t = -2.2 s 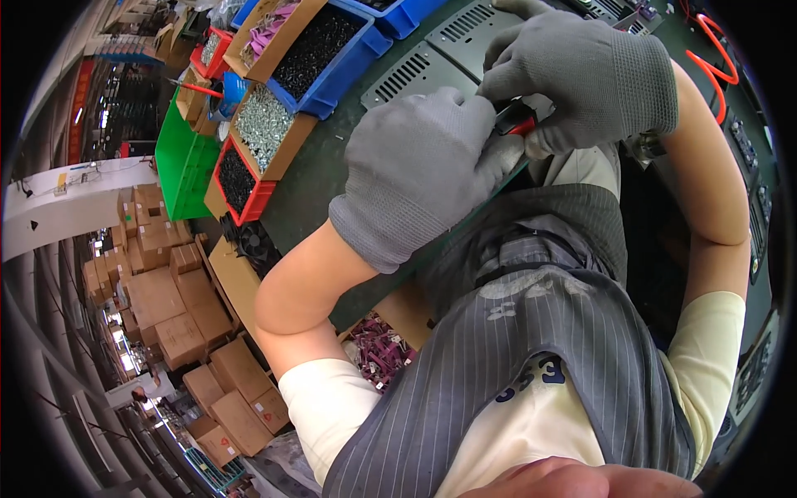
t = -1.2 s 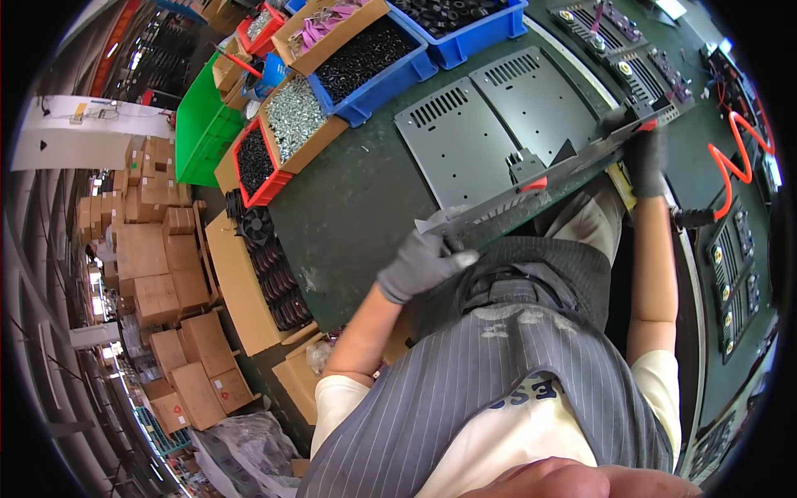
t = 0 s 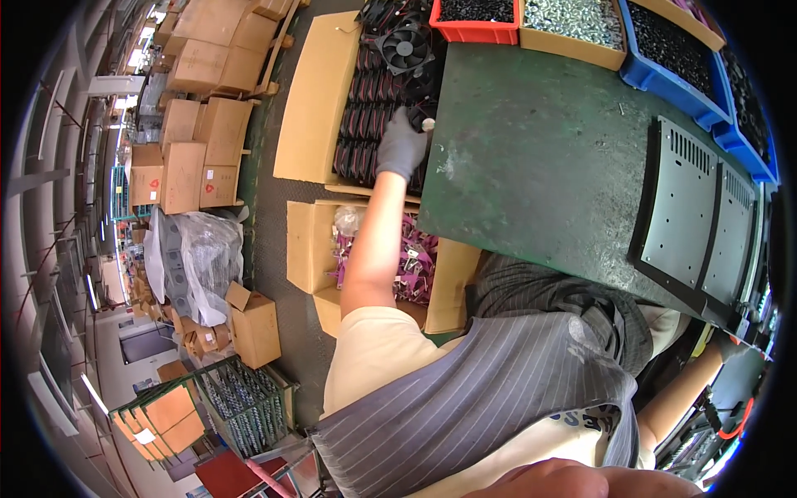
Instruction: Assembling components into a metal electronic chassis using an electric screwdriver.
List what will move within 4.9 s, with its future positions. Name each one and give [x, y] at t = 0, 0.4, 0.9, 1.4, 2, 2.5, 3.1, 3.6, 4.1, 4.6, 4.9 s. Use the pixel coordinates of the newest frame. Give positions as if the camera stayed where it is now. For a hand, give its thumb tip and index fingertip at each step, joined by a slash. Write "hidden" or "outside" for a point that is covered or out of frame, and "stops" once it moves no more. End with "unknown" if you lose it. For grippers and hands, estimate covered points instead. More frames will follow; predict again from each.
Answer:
gray metal chassis with red switch: [732, 249] [741, 256] [736, 267] [714, 257] [717, 235] [727, 247] [720, 242] [727, 247] stops
black cooling fan: [421, 117] [405, 98] [404, 51] [390, 53] [699, 196] [710, 230] stops
black cooling fan: [405, 47] [405, 47] [397, 43] [377, 46] [680, 181] [685, 231] [679, 220] stops
left hand: [436, 125]/[404, 109] [427, 117]/[387, 91] [422, 62]/[370, 44] [402, 57]/[376, 61] [683, 179]/[664, 147] [671, 232]/[714, 233] [738, 131]/[737, 122] [689, 84]/[669, 56] [675, 70]/[666, 60] [653, 10]/[659, 21] [642, 5]/[648, 11]
right hand: [757, 331]/[755, 318] [756, 327]/[756, 320] [752, 332]/[748, 329] [737, 322]/[733, 321] [746, 317]/[747, 284] [723, 309]/[735, 299] [713, 303]/[728, 300] [719, 309]/[733, 307] [650, 387]/[649, 381] [706, 386]/[693, 389] [698, 382]/[696, 376]

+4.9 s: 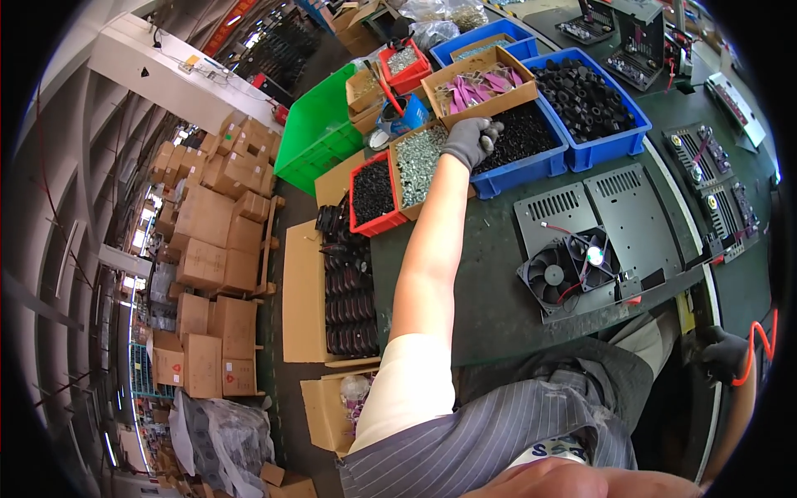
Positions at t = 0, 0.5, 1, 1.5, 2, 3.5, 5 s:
black cooling fan: [594, 255] [594, 255] [594, 255] [594, 255] [594, 255] [601, 250] [642, 195]
powered screwdriver with orange coiled hose: [707, 349] [711, 372] [647, 377] [642, 384] [656, 409] [707, 336] [703, 325]
left hand: [487, 118]/[495, 119] [459, 126]/[469, 122] [449, 256]/[463, 250] [496, 325]/[513, 314] [623, 309]/[633, 318] [582, 235]/[566, 223] [628, 211]/[624, 198]
right hand: [712, 348]/[708, 347] [713, 374]/[705, 366] [634, 405]/[647, 359] [639, 406]/[627, 377] [632, 449]/[633, 402] [696, 390]/[693, 352] [694, 392]/[689, 356]

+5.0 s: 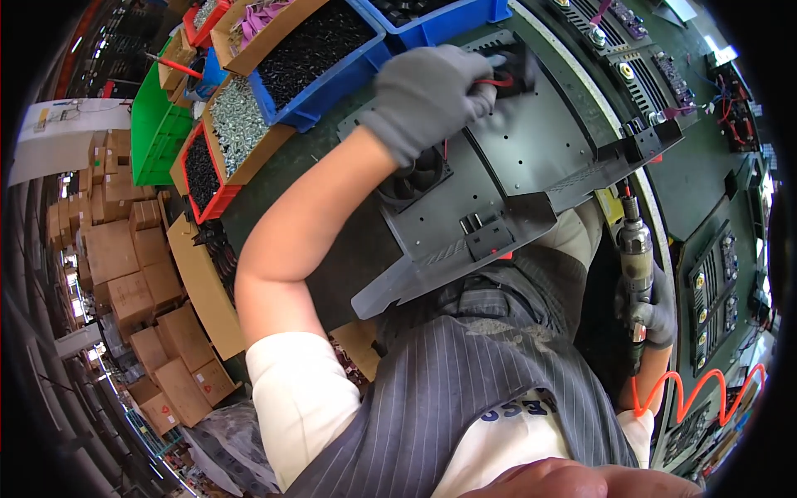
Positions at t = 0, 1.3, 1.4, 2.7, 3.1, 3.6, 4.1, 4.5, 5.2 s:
black cooling fan: [508, 70] [585, 180] [583, 179] [554, 149] hidden hidden hidden hidden hidden
powered screwdriver with orange coiled hose: [636, 261] [660, 287] [659, 285] [639, 301] [597, 294] [588, 299] [629, 324] [582, 303] [578, 292]
left hand: [492, 94]/[483, 77] [601, 160]/[592, 171] [598, 162]/[589, 171] [501, 88]/[521, 95] [525, 85]/[549, 115] [560, 142]/[554, 149] [519, 160]/[525, 135] [490, 151]/[494, 144] [480, 145]/[492, 131]
right hand: [637, 314]/[625, 256] [661, 331]/[647, 275] [660, 329]/[647, 274] [636, 371]/[618, 279] [586, 369]/[575, 268] [576, 379]/[570, 280] [615, 400]/[600, 301] [581, 358]/[571, 292] [578, 350]/[564, 285]

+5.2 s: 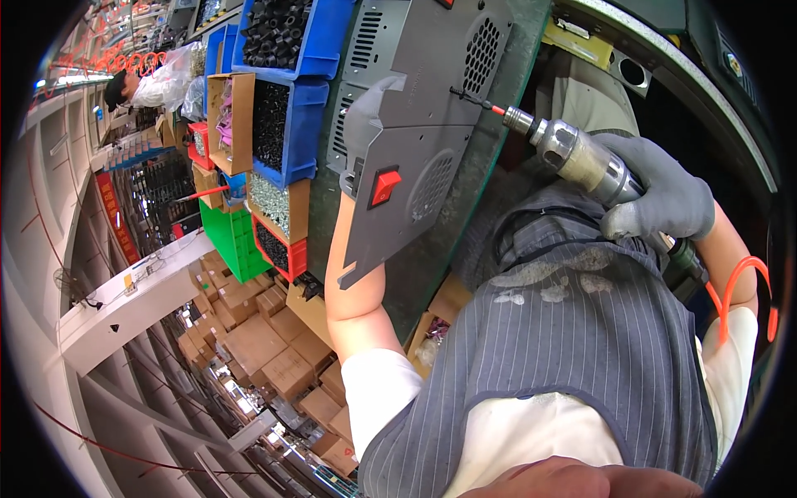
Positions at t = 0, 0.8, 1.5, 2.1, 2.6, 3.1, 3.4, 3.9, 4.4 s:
powered screwdriver with orange coiled hose: [588, 166] [602, 175] [520, 147] [523, 144] [601, 168] [592, 164] [583, 156] [621, 171] [594, 127]
left hand: [415, 100]/[418, 81] [385, 88]/[396, 68] [265, 65]/[338, 41] [279, 64]/[345, 34] [441, 83]/[447, 75] [443, 107]/[448, 102] [448, 104]/[455, 98] [369, 79]/[388, 70] [300, 51]/[344, 29]
right hand: [614, 236]/[581, 166] [625, 253]/[595, 171] [550, 251]/[508, 132] [552, 245]/[504, 122] [616, 223]/[595, 163] [607, 208]/[583, 160] [595, 200]/[576, 153] [633, 226]/[608, 159] [634, 244]/[559, 106]

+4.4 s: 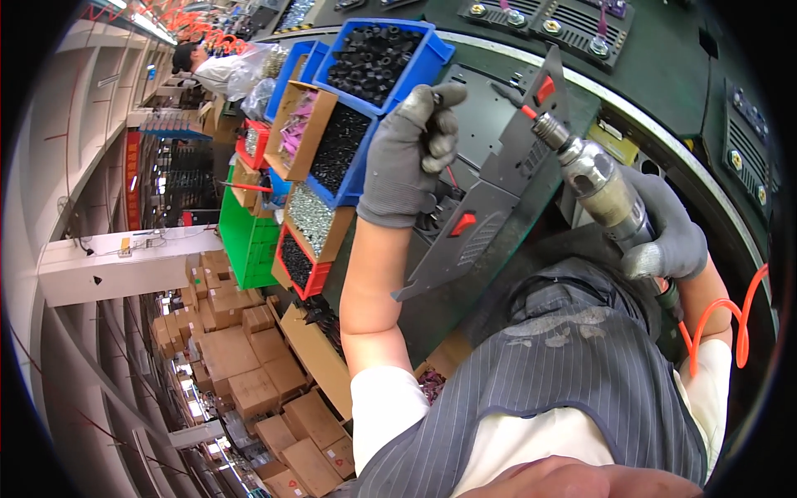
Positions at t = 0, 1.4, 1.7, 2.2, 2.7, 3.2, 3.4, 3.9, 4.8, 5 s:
gray metal chassis with red switch: [455, 234] [455, 234] [455, 234] [455, 234] [455, 234] [452, 229] [452, 224] [465, 190] [453, 198] [453, 198]
powered screwdriver with orange coiled hose: [613, 202] [604, 214] [637, 202] [628, 197] [626, 187] [608, 227] [603, 227] [603, 260] [547, 308] [553, 307]
left hand: [424, 96]/[457, 92] [495, 110]/[514, 113] [481, 68]/[506, 78] [524, 147]/[535, 132] [523, 137]/[534, 131] [410, 253]/[421, 243] [438, 263]/[444, 257] [438, 248]/[444, 226] [453, 261]/[471, 275] [461, 266]/[474, 275]
right hand: [633, 274]/[590, 187] [628, 285]/[585, 205] [675, 274]/[630, 204] [637, 234]/[621, 195] [632, 218]/[614, 180] [617, 258]/[600, 226] [610, 253]/[595, 225] [616, 292]/[594, 254] [561, 350]/[539, 303] [564, 352]/[544, 300]

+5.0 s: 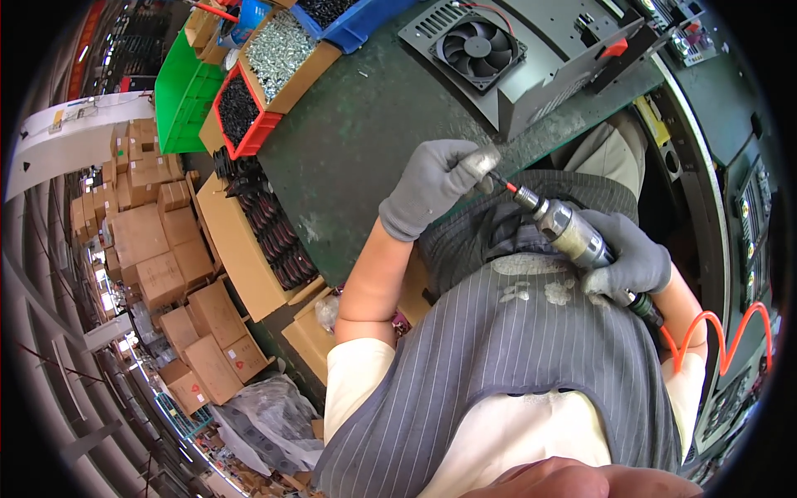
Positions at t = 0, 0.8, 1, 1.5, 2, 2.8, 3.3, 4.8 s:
gray metal chassis with red switch: [529, 65] [529, 65] [529, 65] [529, 65] [529, 65] [529, 65] [529, 65] [495, 83]
black cooling fan: [478, 49] [492, 55] [531, 72] [545, 94] [557, 84] [536, 98] [536, 98] hidden
powered screwdriver with orange coiled hose: [580, 242] [664, 215] [663, 206] [668, 201] [683, 219] [636, 224] [563, 229] [583, 220]
left hand: [489, 151]/[488, 171] [481, 34]/[461, 29] [508, 78]/[502, 67] [565, 98]/[551, 108] [584, 81]/[570, 100] [443, 101]/[464, 90] [452, 136]/[479, 134] [509, 146]/[498, 123]
right hand: [591, 297]/[561, 230] [681, 261]/[649, 208] [683, 251]/[647, 201] [684, 256]/[651, 199] [694, 258]/[666, 207] [650, 265]/[624, 217] [573, 285]/[551, 224] [590, 257]/[569, 213]

